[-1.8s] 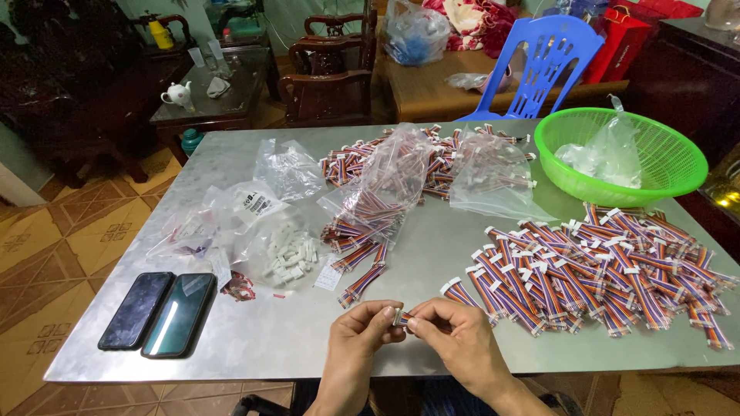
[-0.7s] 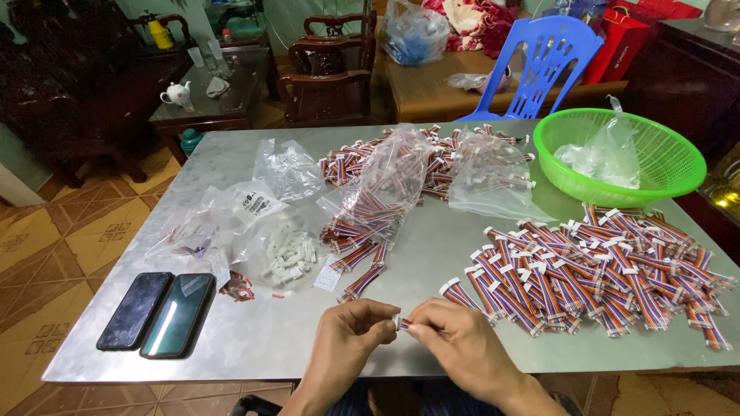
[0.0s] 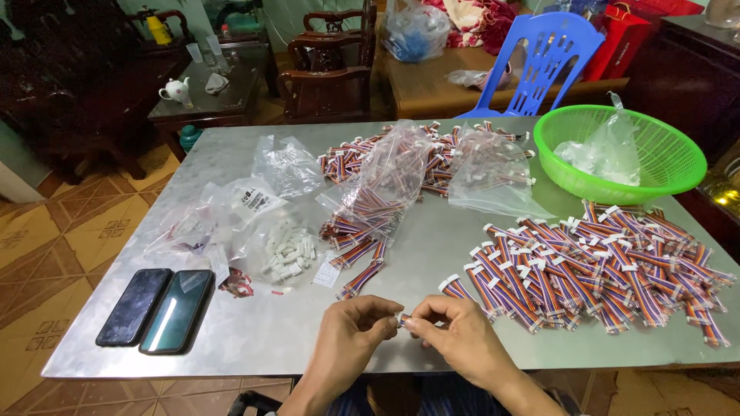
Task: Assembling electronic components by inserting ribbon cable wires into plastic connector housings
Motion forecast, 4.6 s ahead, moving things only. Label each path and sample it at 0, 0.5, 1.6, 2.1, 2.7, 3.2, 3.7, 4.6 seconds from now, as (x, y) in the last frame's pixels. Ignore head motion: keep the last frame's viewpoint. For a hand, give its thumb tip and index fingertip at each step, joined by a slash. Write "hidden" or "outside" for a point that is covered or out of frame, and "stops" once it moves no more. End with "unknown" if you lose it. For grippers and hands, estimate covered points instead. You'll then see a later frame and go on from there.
striped ribbon cable: (409, 321) (408, 324) (396, 331) (402, 336) (432, 311) (453, 294) (459, 290) (459, 290)
white plastic connector housing: (400, 319) (400, 320) hidden (396, 332) (420, 302) (436, 281) (446, 276) (446, 276)
striped ribbon cable: (362, 278) (362, 278) (362, 278) (362, 278) (362, 278) (374, 275) (392, 272) (413, 319)
striped ribbon cable: hidden hidden hidden hidden hidden (380, 270) (397, 262) (378, 302)
left hand: (398, 319)/(403, 311) (398, 321)/(403, 314) (392, 317)/(392, 333) (394, 319)/(392, 337) (395, 317)/(396, 331) (356, 288)/(360, 296) (386, 291)/(376, 269) (407, 341)/(398, 310)
right hand: (407, 321)/(410, 333) (404, 326)/(404, 332) (399, 327)/(402, 339) (401, 331)/(404, 342) (396, 332)/(400, 343) (438, 306)/(442, 285) (409, 304)/(410, 291) (405, 310)/(411, 319)

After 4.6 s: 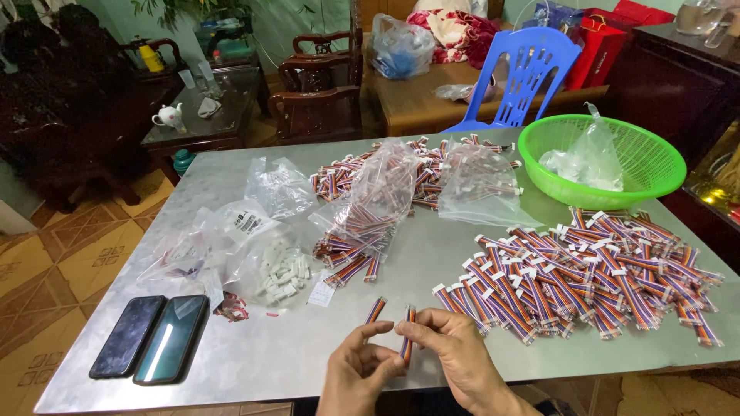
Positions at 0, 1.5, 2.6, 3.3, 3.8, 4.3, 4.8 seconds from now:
striped ribbon cable: (407, 336) (404, 359) (402, 326) (405, 327) (405, 327) (404, 334) (416, 340)
white plastic connector housing: hidden hidden hidden hidden (315, 308) (380, 328) (390, 332)
bunch of white connector housings: (283, 273) (283, 273) (280, 264) (297, 293) (290, 289) stops
left hand: (403, 358)/(393, 326) (402, 336)/(395, 340) (308, 284)/(284, 260) (316, 298)/(323, 286) (331, 308)/(329, 303) (374, 327)/(379, 318) (384, 330)/(392, 323)
right hand: (400, 327)/(406, 336) (392, 344)/(406, 360) (405, 328)/(403, 338) (407, 329)/(408, 340) (407, 330)/(408, 340) (404, 336)/(402, 343) (403, 340)/(402, 346)

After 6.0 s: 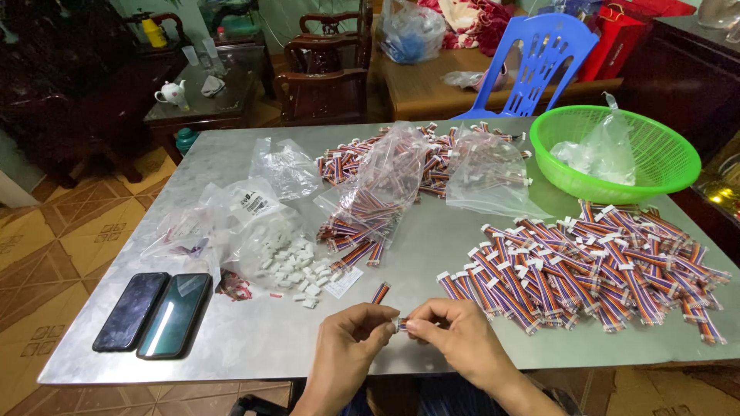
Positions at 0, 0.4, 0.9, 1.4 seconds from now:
striped ribbon cable: (410, 326) (408, 327) (411, 326) (397, 338)
left hand: (394, 325)/(399, 318) (392, 325)/(399, 319) (388, 318)/(395, 309) (390, 326)/(391, 339)
right hand: (407, 323)/(409, 335) (401, 327)/(406, 340) (402, 327)/(403, 335) (395, 336)/(401, 348)

